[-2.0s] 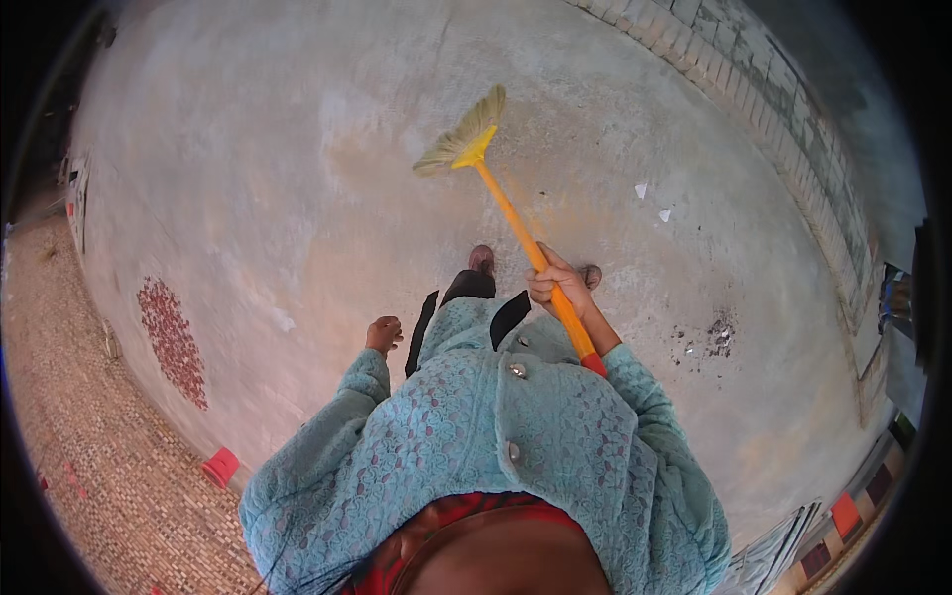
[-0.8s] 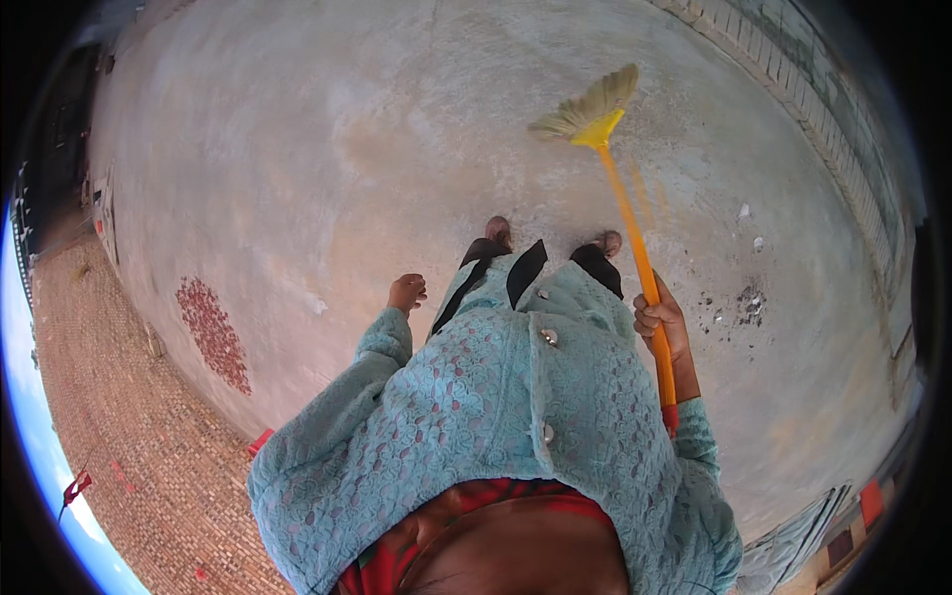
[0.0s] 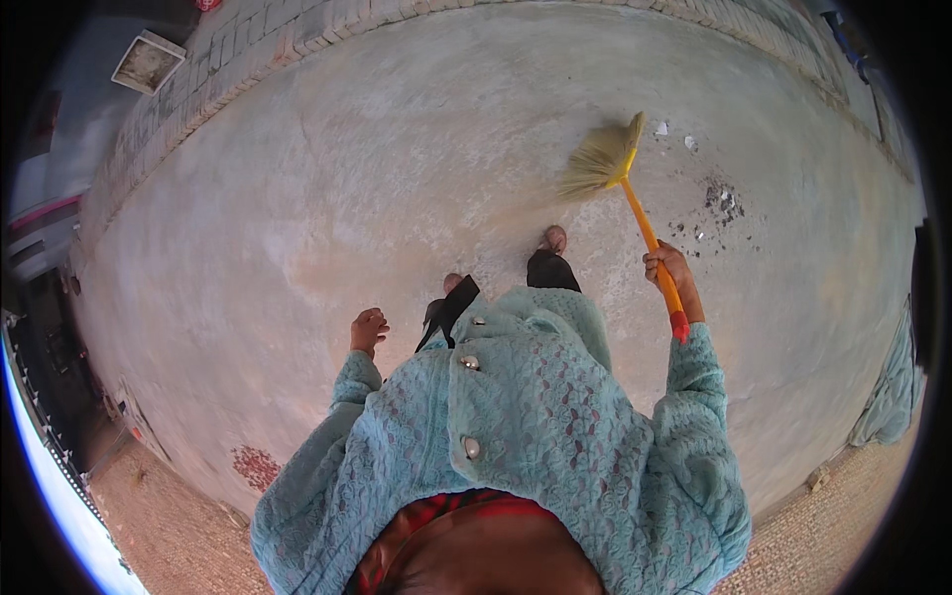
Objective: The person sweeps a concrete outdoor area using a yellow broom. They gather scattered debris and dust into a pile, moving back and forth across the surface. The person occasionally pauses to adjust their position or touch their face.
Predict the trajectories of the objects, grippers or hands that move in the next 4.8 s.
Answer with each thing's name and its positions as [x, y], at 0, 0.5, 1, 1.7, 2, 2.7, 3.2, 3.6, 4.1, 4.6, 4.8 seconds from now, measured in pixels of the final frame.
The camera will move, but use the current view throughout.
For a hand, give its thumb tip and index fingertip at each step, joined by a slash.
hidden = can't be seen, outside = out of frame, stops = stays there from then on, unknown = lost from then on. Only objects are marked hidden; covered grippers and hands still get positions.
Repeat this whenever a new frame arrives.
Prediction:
yellow broom: [637, 211] [641, 148] [572, 107] [560, 36] [561, 27] [751, 74] [721, 71] [755, 26] [760, 51] [792, 53] [771, 42]
left hand: [380, 314]/[381, 311] [379, 307]/[380, 305] [394, 241]/[397, 241] [393, 171]/[397, 173] [412, 161]/[414, 165] [460, 76]/[461, 80] [505, 8]/[503, 13] outside outside outside outside
right hand: [650, 253]/[653, 242] [657, 219]/[656, 185] [600, 141]/[602, 134] [609, 86]/[595, 71] [598, 47]/[595, 52] [753, 100]/[753, 98] [732, 95]/[736, 104] [755, 44]/[760, 55] [768, 62]/[763, 68] [795, 68]/[792, 71] [781, 61]/[777, 63]

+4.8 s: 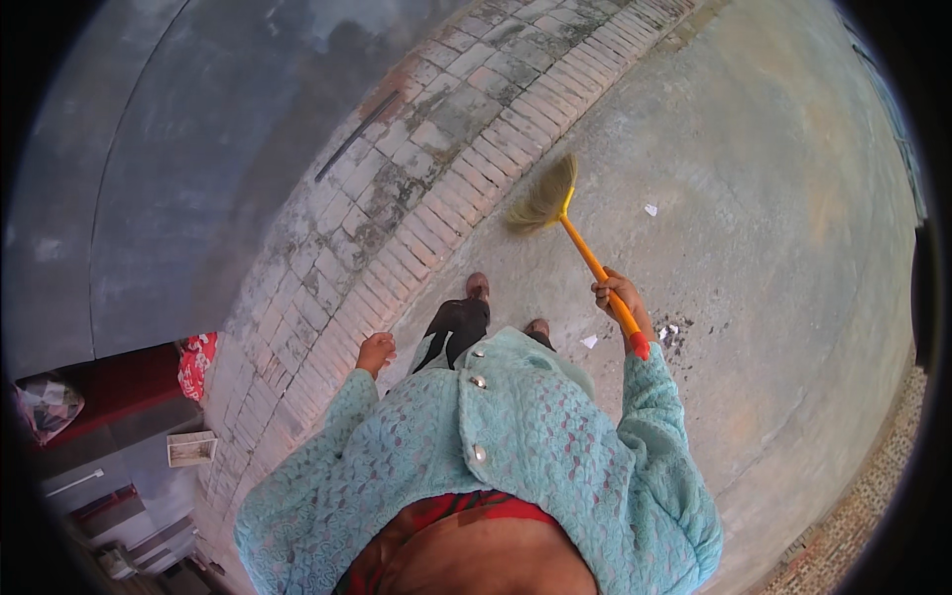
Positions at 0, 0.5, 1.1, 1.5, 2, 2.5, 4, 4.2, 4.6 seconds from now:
yellow broom: [582, 247] [633, 197] [655, 181] [698, 217] [716, 215] [679, 361] [596, 309] [601, 312] [591, 306]
left hand: [393, 346]/[392, 337] [418, 270]/[421, 265] [411, 242]/[413, 241] [486, 179]/[486, 176] [551, 130]/[552, 130] [566, 109]/[564, 112] unknown
right hand: [605, 282]/[605, 266] [628, 232]/[644, 219] [656, 204]/[663, 201] [689, 259]/[696, 249] [699, 255]/[706, 252] [625, 338]/[634, 352] [561, 297]/[557, 295] [555, 301]/[552, 299] [550, 306]/[546, 303]

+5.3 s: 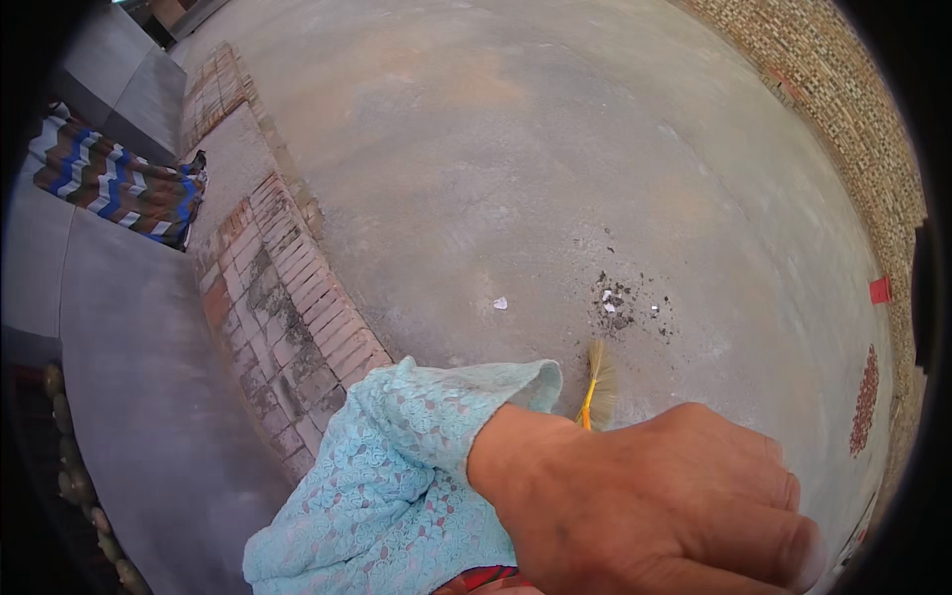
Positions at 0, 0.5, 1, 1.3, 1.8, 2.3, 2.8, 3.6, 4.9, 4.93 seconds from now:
yellow broom: [586, 411] [585, 358] [586, 415] [559, 384] [556, 313] [526, 333] [623, 363] [551, 319] [550, 304] [556, 307]
pile of debris and paper scraps: [614, 303] [614, 303] [614, 303] [614, 303] [614, 303] [614, 303] [614, 303] [601, 281] [590, 272] [590, 272]
left hand: [719, 515]/[748, 484] [697, 577]/[708, 573] [455, 365]/[460, 350] [395, 435]/[393, 426] [400, 416]/[401, 407] [398, 429]/[397, 421] [411, 411]/[413, 404] [382, 434]/[384, 427] [398, 432]/[399, 426] [398, 432]/[399, 425]
right hand: [587, 454]/[584, 455] [586, 433]/[585, 434] [585, 443]/[585, 445] [557, 396]/[560, 397] [580, 360]/[578, 359] [544, 355]/[542, 355] [620, 460]/[629, 430] [550, 365]/[556, 350] [561, 379]/[562, 362] [564, 385]/[565, 367]

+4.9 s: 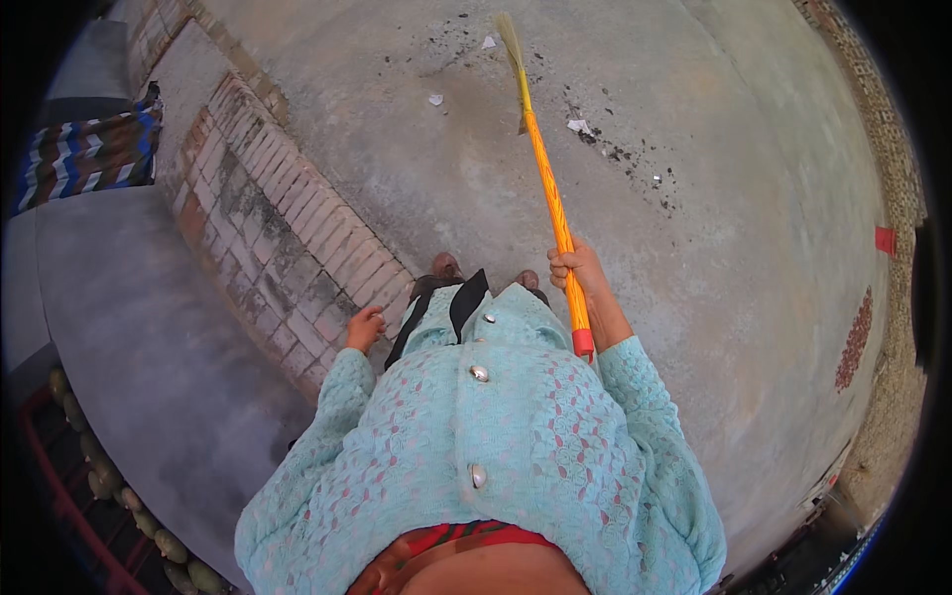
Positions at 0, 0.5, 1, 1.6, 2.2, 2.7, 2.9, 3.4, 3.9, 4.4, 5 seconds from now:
yellow broom: [544, 167] [572, 199] [690, 277] [584, 134] [650, 149] [595, 85] [636, 93] [633, 129] [675, 133] [637, 143] [660, 143]
pile of debris and paper scraps: [583, 131] [583, 131] [583, 131] [545, 71] [501, 23] [509, 17] [477, 39] stops
left hand: [380, 317]/[381, 309] [381, 308]/[383, 299] [406, 281]/[408, 271] [409, 283]/[410, 275] [447, 189]/[449, 187] [441, 190]/[441, 189] [461, 178]/[460, 176] [449, 189]/[448, 187] [468, 176]/[467, 176] [450, 189]/[450, 187] [440, 200]/[441, 197]
right hand: [556, 260]/[557, 238] [589, 266]/[586, 255] [664, 317]/[671, 308] [594, 193]/[593, 179] [648, 225]/[652, 206] [622, 160]/[615, 142] [666, 198]/[660, 170] [634, 174]/[633, 165] [684, 241]/[687, 214] [636, 191]/[636, 180] [673, 238]/[672, 216]

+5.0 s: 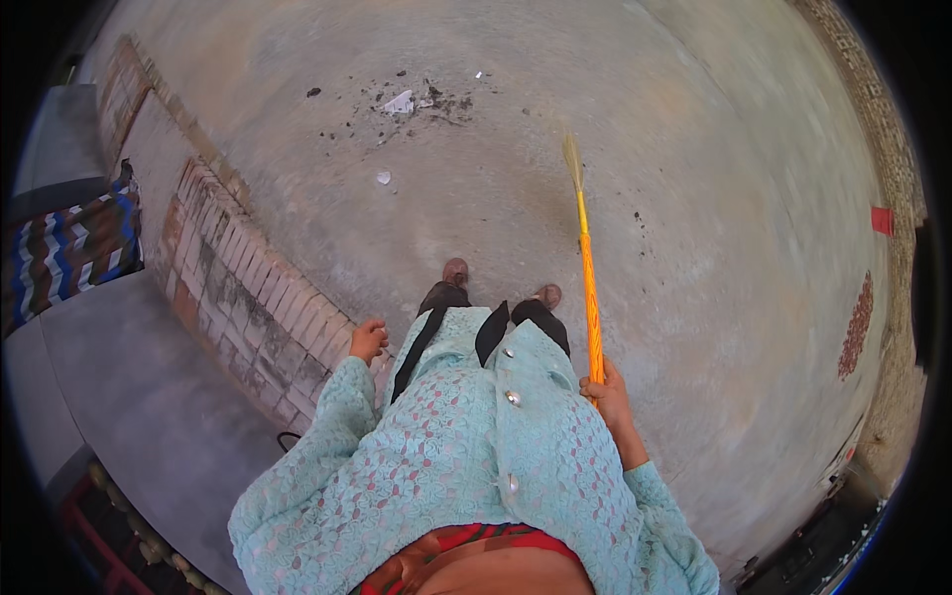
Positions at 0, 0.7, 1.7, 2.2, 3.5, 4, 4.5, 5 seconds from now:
yellow broom: [588, 268] [542, 233] [590, 223] [631, 278] [700, 310] [678, 172] [762, 224] [716, 141]
left hand: [383, 332]/[385, 324] [378, 309]/[379, 303] [393, 332]/[394, 325] [395, 325]/[397, 318] [445, 295]/[444, 286] [498, 236]/[498, 231] [552, 172]/[550, 169] [563, 180]/[555, 179]
right hand: [586, 387]/[597, 349] [556, 347]/[564, 309] [583, 264]/[586, 245] [608, 370]/[619, 339] [678, 336]/[681, 333] [699, 261]/[692, 233] [750, 261]/[752, 254] [736, 208]/[725, 186]

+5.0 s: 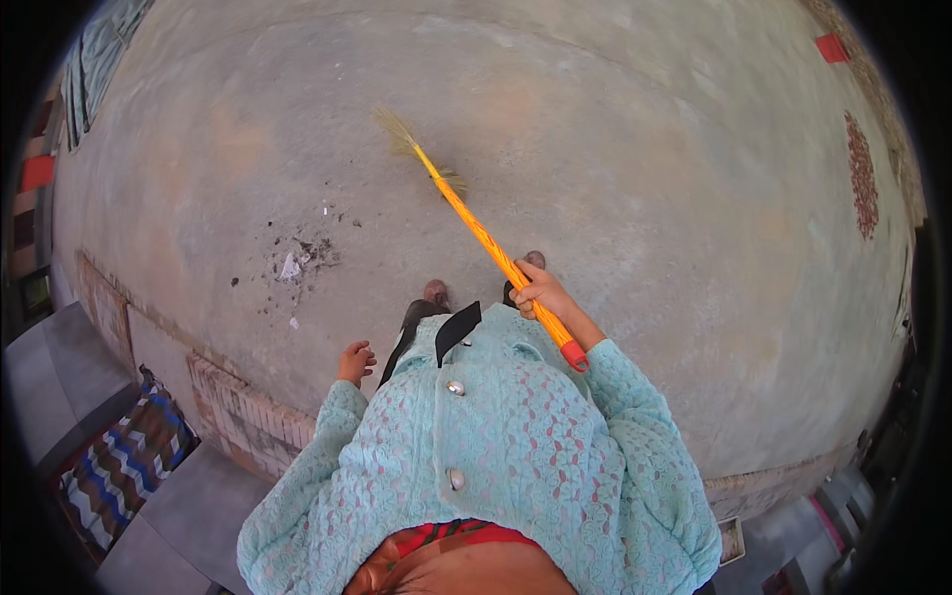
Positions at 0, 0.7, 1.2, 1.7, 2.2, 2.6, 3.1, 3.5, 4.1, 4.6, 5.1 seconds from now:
yellow broom: [473, 226] [705, 208] [555, 157] [466, 52] [537, 30] outside outside outside outside outside [226, 19]
left hand: [367, 351]/[368, 344] [382, 355]/[382, 348] [398, 352]/[397, 347] [406, 254]/[408, 250] [369, 207]/[369, 205] [374, 183]/[373, 184] [357, 121]/[360, 124] [320, 91]/[324, 95] [357, 78]/[358, 86] [343, 65]/[345, 72] [344, 44]/[348, 54]
right hand: [522, 299]/[515, 264] [693, 244]/[696, 235] [567, 207]/[565, 189] [545, 94]/[531, 79] [559, 36]/[559, 38] outside outside outside outside outside [234, 2]/[234, 4]

